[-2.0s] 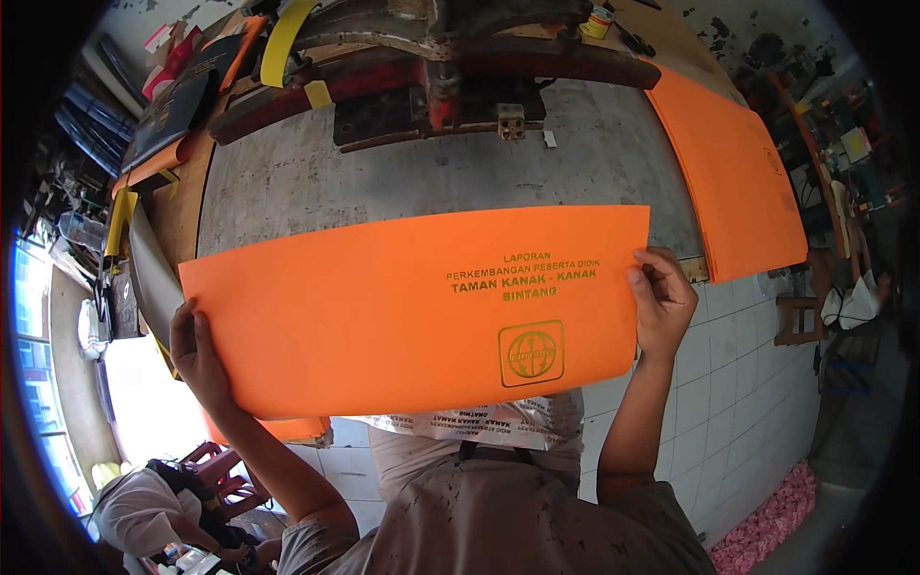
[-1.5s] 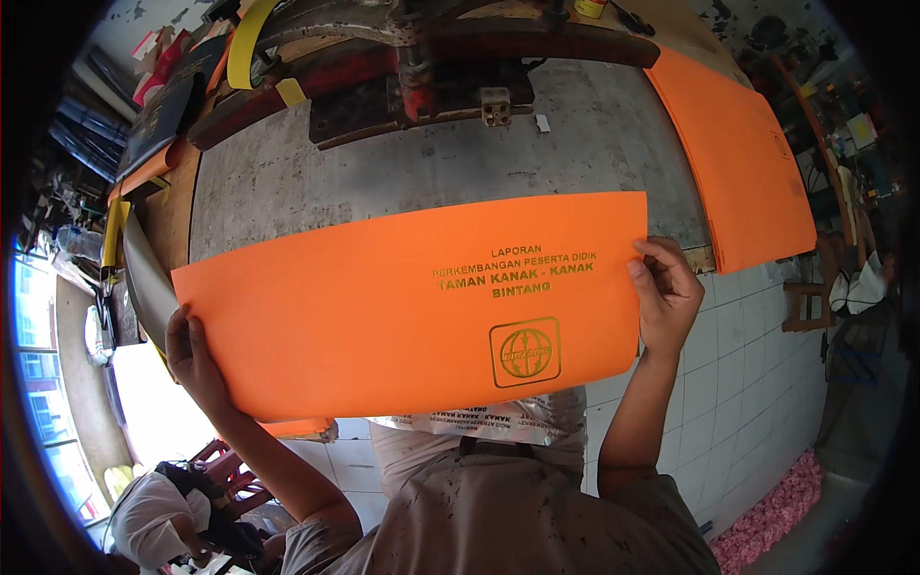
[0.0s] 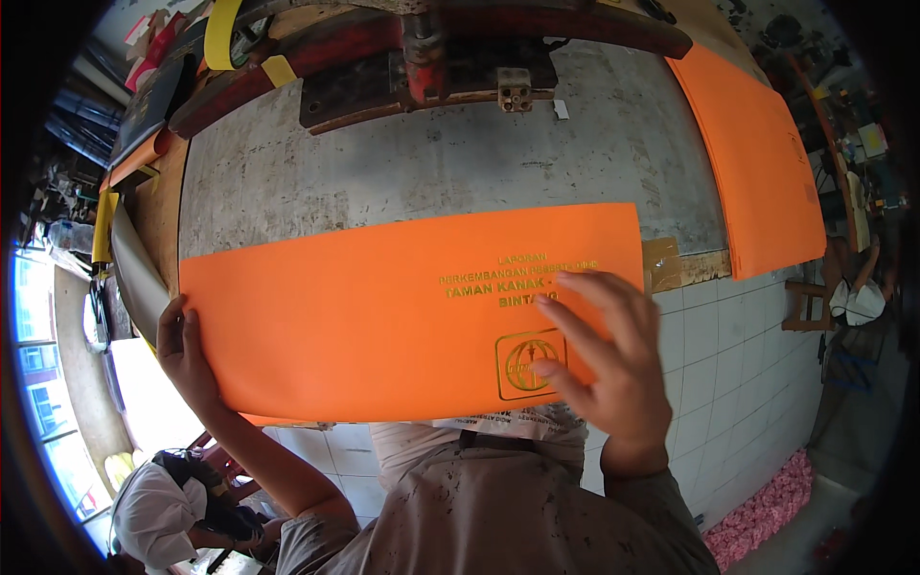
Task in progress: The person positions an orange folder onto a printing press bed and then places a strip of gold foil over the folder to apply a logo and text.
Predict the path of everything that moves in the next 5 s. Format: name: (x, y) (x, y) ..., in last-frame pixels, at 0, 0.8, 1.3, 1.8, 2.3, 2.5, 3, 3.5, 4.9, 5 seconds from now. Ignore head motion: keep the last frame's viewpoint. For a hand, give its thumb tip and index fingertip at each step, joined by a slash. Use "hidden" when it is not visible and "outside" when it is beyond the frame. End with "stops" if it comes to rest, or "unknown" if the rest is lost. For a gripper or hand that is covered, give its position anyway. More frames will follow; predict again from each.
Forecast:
orange folder with gold lettering: (413, 318) (401, 341) (408, 335) (409, 334) (408, 334) (409, 335) (408, 336) (411, 334) (405, 337) (402, 340)
left hand: (185, 311)/(183, 299) (339, 375)/(320, 341) (464, 383)/(465, 339) (475, 379)/(481, 334) (473, 376)/(479, 332) (473, 375)/(479, 332) (474, 377)/(480, 330) (466, 386)/(468, 330) (408, 370)/(409, 323) (411, 370)/(409, 323)
right hand: (546, 350)/(555, 297) (501, 388)/(504, 330) (490, 385)/(494, 328) (508, 380)/(514, 337) (508, 367)/(505, 328) (512, 361)/(506, 325) (518, 377)/(511, 333) (542, 370)/(547, 318) (508, 389)/(534, 316) (501, 390)/(524, 316)

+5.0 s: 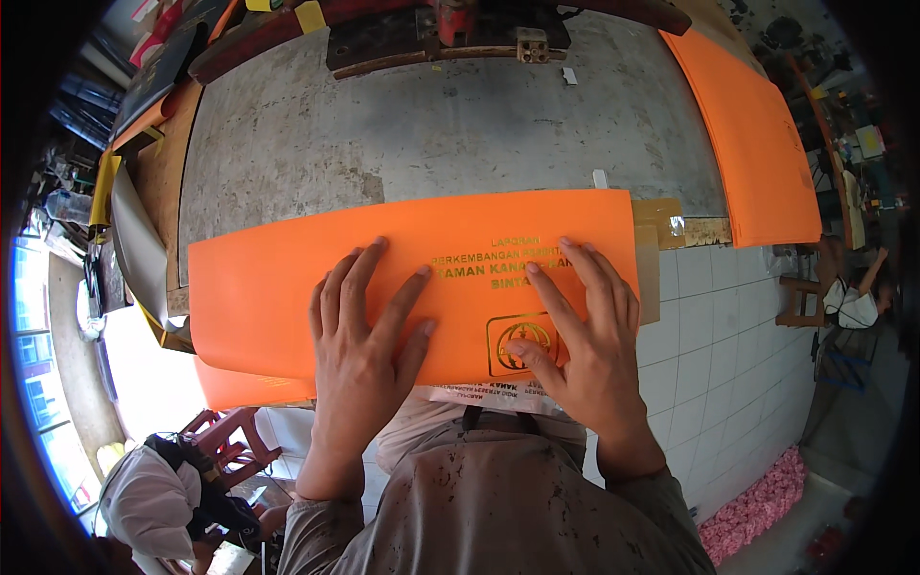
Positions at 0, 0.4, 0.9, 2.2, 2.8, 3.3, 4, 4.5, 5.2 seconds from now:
orange folder with gold lettering: (411, 290) (402, 294) (421, 326) (464, 454) (784, 232) (777, 156) (782, 155) (814, 169) (814, 169)
left hand: (419, 325)/(419, 272) (412, 330)/(413, 276) (219, 350)/(204, 336) (228, 399)/(195, 358) (736, 174)/(691, 114) (408, 301)/(398, 239) outside outside outside
right hand: (512, 345)/(536, 267) (550, 331)/(584, 261) (600, 308)/(637, 275) (641, 404)/(631, 358) (873, 191)/(886, 174) (742, 168)/(756, 150) (722, 122)/(739, 112) (696, 168)/(696, 155) (689, 170)/(696, 157)

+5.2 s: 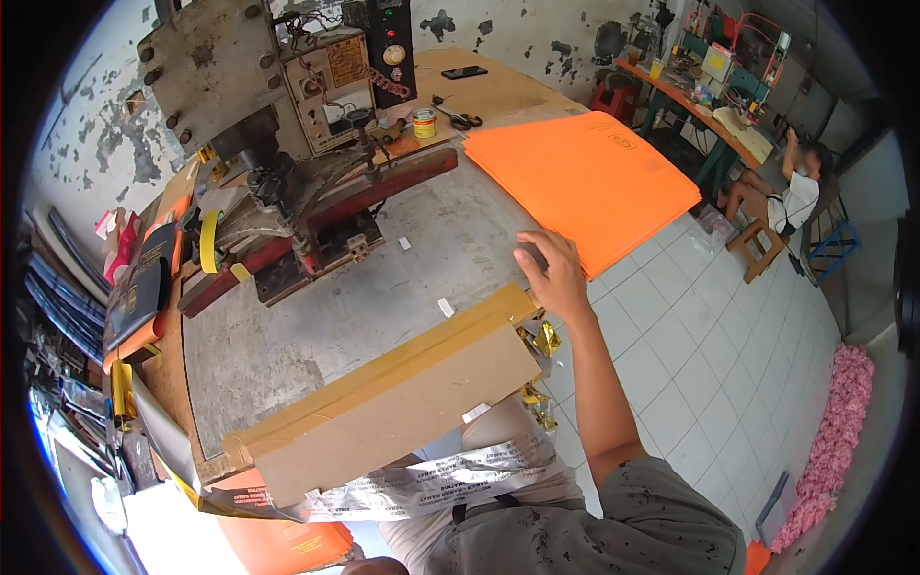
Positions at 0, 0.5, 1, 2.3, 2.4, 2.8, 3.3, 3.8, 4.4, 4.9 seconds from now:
left hand: outside outside outside (388, 428)/(372, 401) (388, 427)/(371, 401) (387, 427)/(373, 404) (385, 429)/(376, 411) unknown
right hand: (517, 253)/(523, 238) (517, 254)/(523, 239) (517, 257)/(522, 244) (410, 434)/(404, 403) (410, 434)/(404, 401) (408, 439)/(402, 398) (404, 431)/(402, 391) (409, 425)/(404, 394) unknown

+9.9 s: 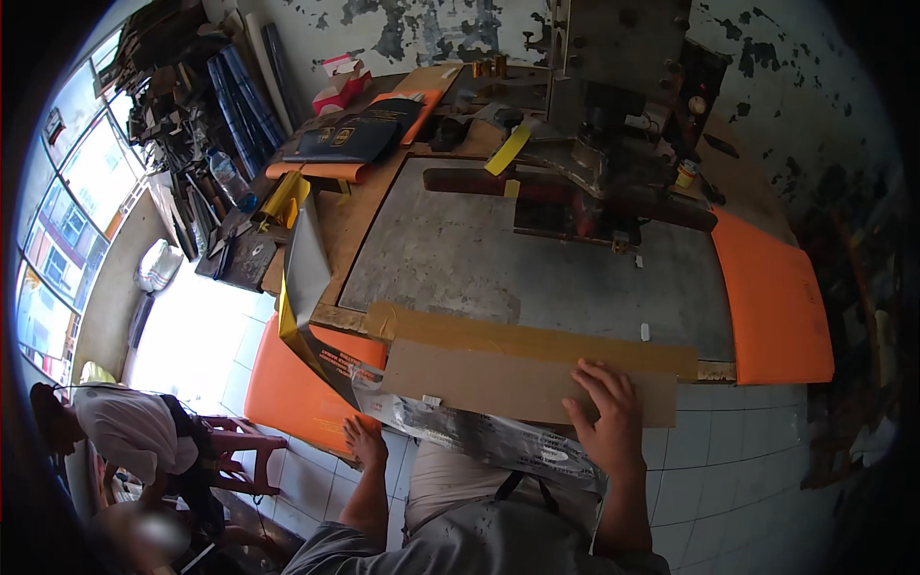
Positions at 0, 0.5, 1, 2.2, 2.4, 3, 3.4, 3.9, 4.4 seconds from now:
orange folder with gold lettering: (309, 391) (304, 387) (314, 382) (461, 283) (513, 369) (557, 393) (534, 389) (515, 357) (537, 310)
left hand: (376, 424)/(352, 414) (366, 421)/(343, 409) (364, 419)/(350, 409) (430, 393)/(480, 343) (603, 496)/(611, 444) (351, 363)/(339, 347) (303, 361)/(297, 343) (291, 329)/(284, 318) (379, 343)/(367, 318)
right hand: (570, 405)/(582, 375) (570, 406)/(581, 374) (571, 408)/(584, 374) (530, 478)/(530, 426) (529, 513)/(520, 458) (694, 504)/(662, 457) (643, 465)/(660, 415) (612, 414)/(646, 358) (624, 387)/(646, 354)

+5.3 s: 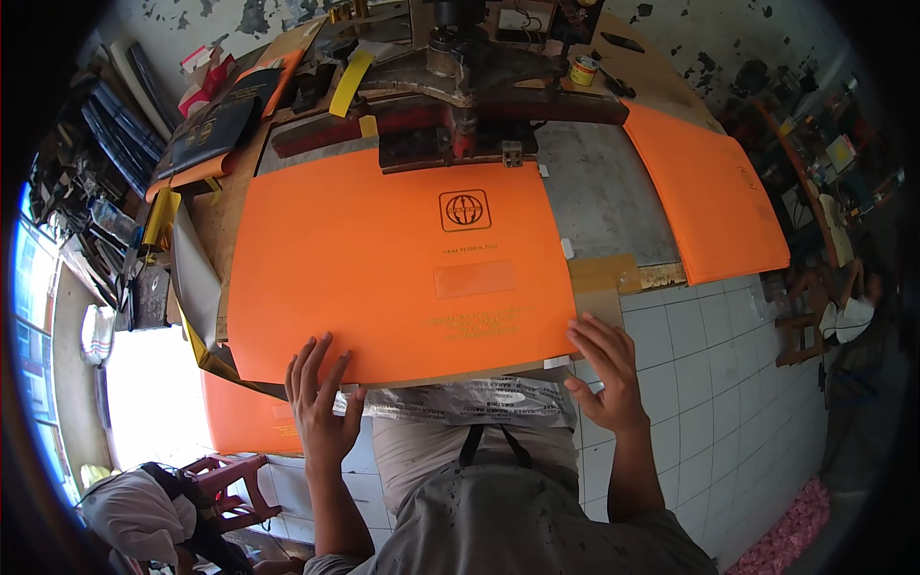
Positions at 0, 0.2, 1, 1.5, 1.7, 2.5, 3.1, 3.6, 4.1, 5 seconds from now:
left hand: (359, 387)/(345, 355) (374, 378)/(361, 343) (377, 380)/(362, 346) (382, 371)/(367, 337) (381, 366)/(368, 335) (389, 362)/(369, 330) (401, 380)/(378, 339) (386, 373)/(368, 341) (380, 352)/(365, 313) unknown
right hand: (560, 381)/(568, 336) (547, 364)/(562, 312) (545, 349)/(564, 292) (552, 334)/(565, 288) (555, 324)/(564, 287) (559, 320)/(565, 285) (568, 329)/(573, 290) (564, 339)/(570, 292) (556, 341)/(563, 289) (554, 349)/(565, 298)

